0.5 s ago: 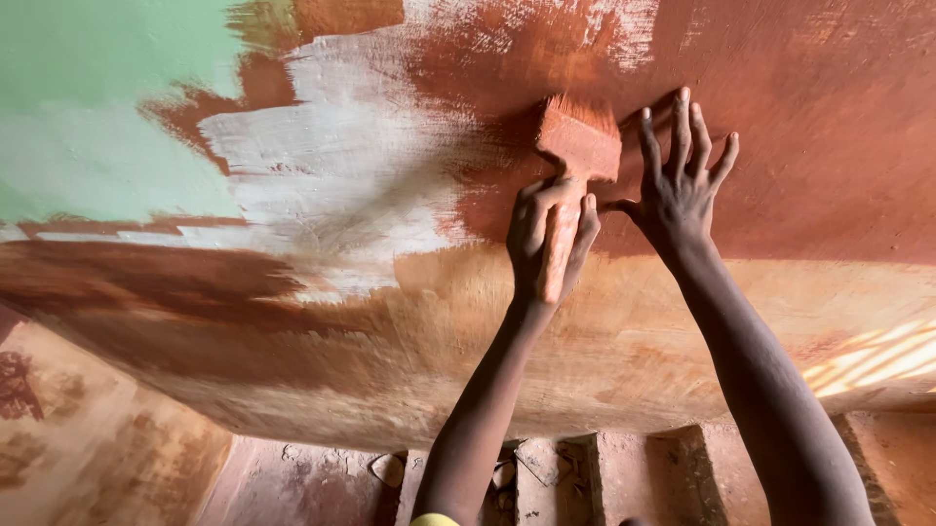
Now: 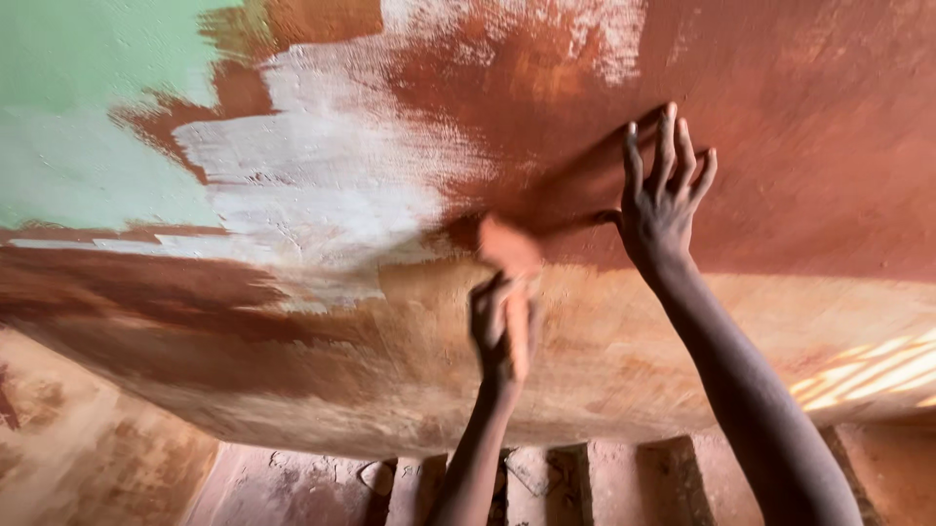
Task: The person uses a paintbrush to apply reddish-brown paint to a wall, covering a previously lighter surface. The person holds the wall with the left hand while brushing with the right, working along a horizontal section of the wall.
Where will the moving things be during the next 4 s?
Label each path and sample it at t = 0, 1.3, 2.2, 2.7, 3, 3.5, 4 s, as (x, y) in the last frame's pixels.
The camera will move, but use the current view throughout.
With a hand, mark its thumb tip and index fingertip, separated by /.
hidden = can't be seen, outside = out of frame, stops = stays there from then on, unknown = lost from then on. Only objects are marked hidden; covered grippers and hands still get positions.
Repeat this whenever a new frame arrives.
paint-covered wide paintbrush: (513, 281) (436, 245) (506, 208) (467, 162) (534, 265) (523, 151) (569, 269)
left hand: (529, 264)/(509, 250) (479, 256)/(478, 251) (517, 252)/(514, 235) (486, 214)/(492, 202) (510, 266)/(534, 273) (530, 199)/(538, 192) (562, 315)/(580, 293)
right hand: (611, 203)/(637, 120) (630, 178)/(641, 126) (662, 177)/(651, 129) (633, 173)/(649, 127) (622, 182)/(645, 122) (646, 185)/(640, 125) (583, 335)/(612, 295)

